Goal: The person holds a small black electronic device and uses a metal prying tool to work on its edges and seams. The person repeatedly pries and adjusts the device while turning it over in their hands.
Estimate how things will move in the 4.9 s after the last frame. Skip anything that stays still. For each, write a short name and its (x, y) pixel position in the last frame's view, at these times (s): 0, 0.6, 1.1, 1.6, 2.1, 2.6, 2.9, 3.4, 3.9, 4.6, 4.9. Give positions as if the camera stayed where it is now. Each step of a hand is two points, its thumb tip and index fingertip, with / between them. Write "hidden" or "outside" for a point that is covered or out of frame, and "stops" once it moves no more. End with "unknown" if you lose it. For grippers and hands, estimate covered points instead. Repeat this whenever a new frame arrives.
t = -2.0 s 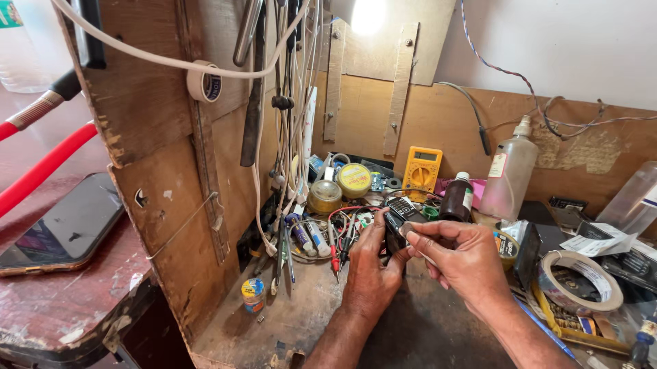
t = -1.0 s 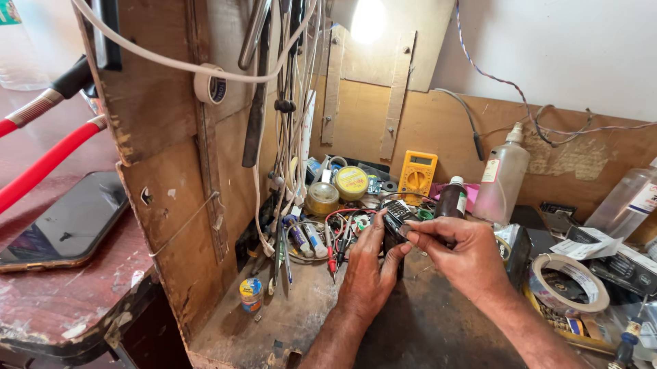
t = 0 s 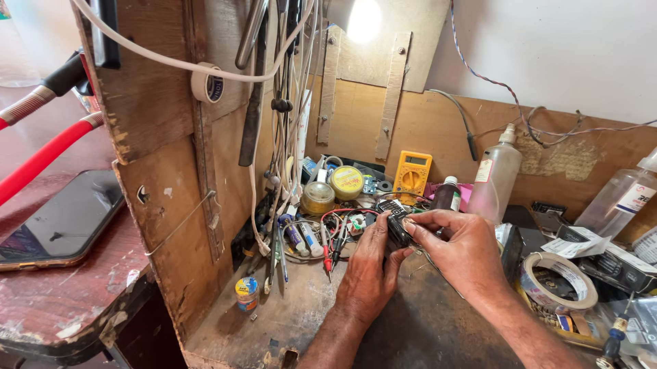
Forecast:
small black phone with white label: (398, 232) (397, 232) (392, 232) (392, 232) (394, 232) (394, 233) (392, 231) (382, 231) (390, 260) stops
flat metal prying tool: (425, 253) (427, 233) (423, 244) (431, 246) (430, 242) (422, 245) (419, 244) (427, 257) (421, 254) (411, 251) (408, 254)
left hand: (407, 247)/(384, 210) (407, 248)/(384, 210) (400, 246)/(380, 208) (399, 247)/(381, 209) (400, 249)/(383, 208) (403, 249)/(378, 204) (404, 246)/(376, 204) (398, 236)/(364, 204) (380, 226)/(375, 222) (377, 227)/(369, 223) (378, 227)/(366, 222)
right hand: (410, 228)/(411, 222) (405, 225)/(407, 216) (404, 226)/(403, 226) (408, 225)/(402, 226) (407, 225)/(402, 225) (398, 225)/(396, 221) (400, 225)/(400, 222) (421, 236)/(421, 232) (421, 251)/(423, 240) (393, 246)/(394, 237) (392, 246)/(391, 238)

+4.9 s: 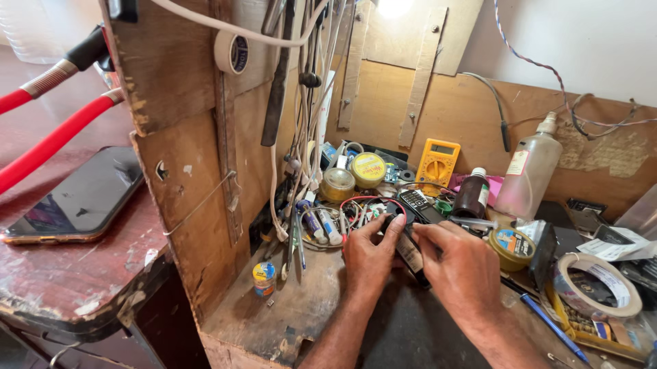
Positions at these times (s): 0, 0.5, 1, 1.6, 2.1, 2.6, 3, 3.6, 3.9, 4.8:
small black phone with white label: (410, 253) (414, 255) (408, 246) (410, 251) (413, 252) (418, 246) (416, 250) (419, 262) stops
flat metal prying tool: (434, 247) (432, 250) (429, 252) (448, 271) (449, 276) (459, 271) (465, 266) (455, 259) (459, 261) (465, 266)
left hand: (402, 218)/(388, 211) (400, 218)/(398, 212) (398, 218)/(388, 208) (399, 219)/(391, 209) (403, 222)/(398, 209) (400, 223)/(399, 208) (404, 240)/(397, 218) (410, 249)/(404, 224) (412, 250)/(410, 227) (410, 252)/(404, 225)
right hand: (417, 238)/(416, 230) (415, 234)/(413, 231) (409, 253)/(418, 240) (416, 269)/(437, 269) (417, 272)/(432, 268) (431, 260)/(436, 259) (439, 254)/(440, 254) (437, 251)/(447, 254) (440, 251)/(452, 254) (441, 255)/(452, 264)

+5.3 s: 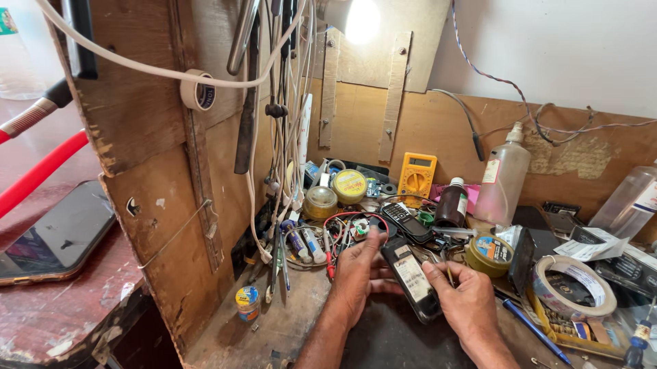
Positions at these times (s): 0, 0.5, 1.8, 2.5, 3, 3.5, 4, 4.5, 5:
small black phone with white label: (412, 279) (410, 256) (385, 249) stops
flat metal prying tool: (450, 275) (496, 271) (443, 256) (442, 281) (439, 286) (433, 287) (428, 287) (430, 279) (436, 274)
left hand: (371, 233)/(392, 240) (381, 252)/(377, 233) (397, 250)/(370, 224) (384, 238)/(377, 224) (390, 244)/(364, 215) stops
right hand: (426, 267)/(428, 275) (478, 249)/(476, 253) (451, 239)/(426, 259) (418, 270)/(421, 256) (416, 273)/(419, 260) (414, 276)/(418, 266) (413, 270)/(416, 272) (416, 273)/(416, 263) (418, 267)/(423, 262)

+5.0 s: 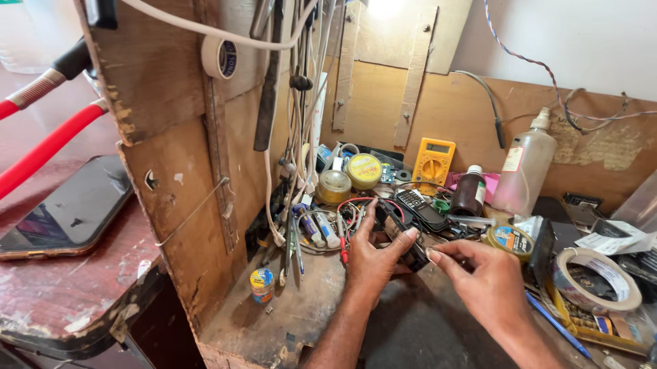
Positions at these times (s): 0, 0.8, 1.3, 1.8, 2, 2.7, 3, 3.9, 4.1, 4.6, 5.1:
small black phone with white label: (401, 237) (402, 240) (406, 243) (409, 246) (415, 245) (416, 250) (417, 249) (412, 247) stops
flat metal prying tool: (454, 262) (458, 274) (462, 275) (465, 271) (454, 248) (435, 228) (430, 224) (431, 244) (430, 243) (432, 227) hidden
left hand: (413, 233)/(377, 198) (413, 240)/(378, 203) (419, 245)/(383, 203) (421, 250)/(391, 203) (426, 252)/(393, 203) (424, 246)/(399, 208) (423, 245)/(398, 209) (421, 241)/(390, 203) (422, 242)/(391, 205) (422, 240)/(394, 204) (419, 244)/(388, 210)
right hand: (435, 255)/(440, 250) (429, 267)/(430, 259) (436, 264)/(442, 258) (440, 258)/(442, 256) (432, 239)/(434, 234) (419, 229)/(422, 228) (419, 229)/(421, 225) (420, 225)/(422, 221) (416, 223)/(419, 217) (413, 222)/(415, 213) (408, 222)/(409, 214)

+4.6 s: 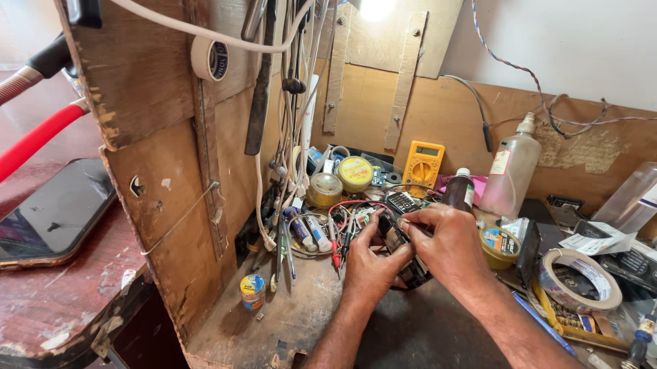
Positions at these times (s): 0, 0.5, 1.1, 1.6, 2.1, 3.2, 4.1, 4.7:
flat metal prying tool: (423, 230) hidden hidden (424, 246) (430, 249) (411, 229) (432, 235) (435, 258)
right hand: (405, 225)/(407, 216) (400, 225)/(401, 217) (399, 225)/(397, 217) (400, 226)/(399, 228) (405, 225)/(403, 228) (398, 224)/(399, 218) (414, 213)/(414, 212) (416, 253)/(410, 255)

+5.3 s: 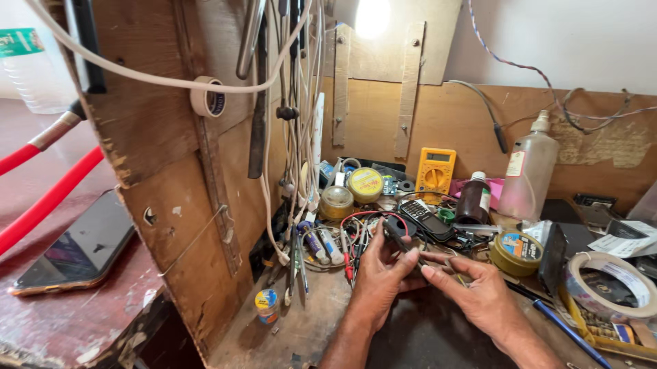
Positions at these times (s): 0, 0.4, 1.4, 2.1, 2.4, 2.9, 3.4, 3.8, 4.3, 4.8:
small black phone with white label: (409, 249) (410, 251) (416, 252) (422, 246) (428, 244) (417, 249) (408, 251) stops
flat metal prying tool: (457, 277) (458, 273) (458, 270) (478, 295) (479, 298) (468, 300) (464, 280) (461, 281) (460, 280) (457, 285)
left hand: (416, 253)/(386, 218) (418, 249)/(392, 219) (423, 254)/(387, 221) (400, 237)/(407, 227) (405, 241)/(416, 229) (395, 235)/(413, 229) (409, 243)/(388, 217) (419, 256)/(384, 224) (422, 258)/(387, 222) (419, 251)/(385, 222)
right hand: (429, 274)/(423, 256) (433, 272)/(424, 260) (441, 270)/(433, 262) (463, 253)/(446, 273) (468, 250)/(439, 277) (450, 254)/(432, 260) (430, 273)/(425, 258) (432, 271)/(429, 258) (435, 267)/(437, 259) (436, 271)/(435, 260)

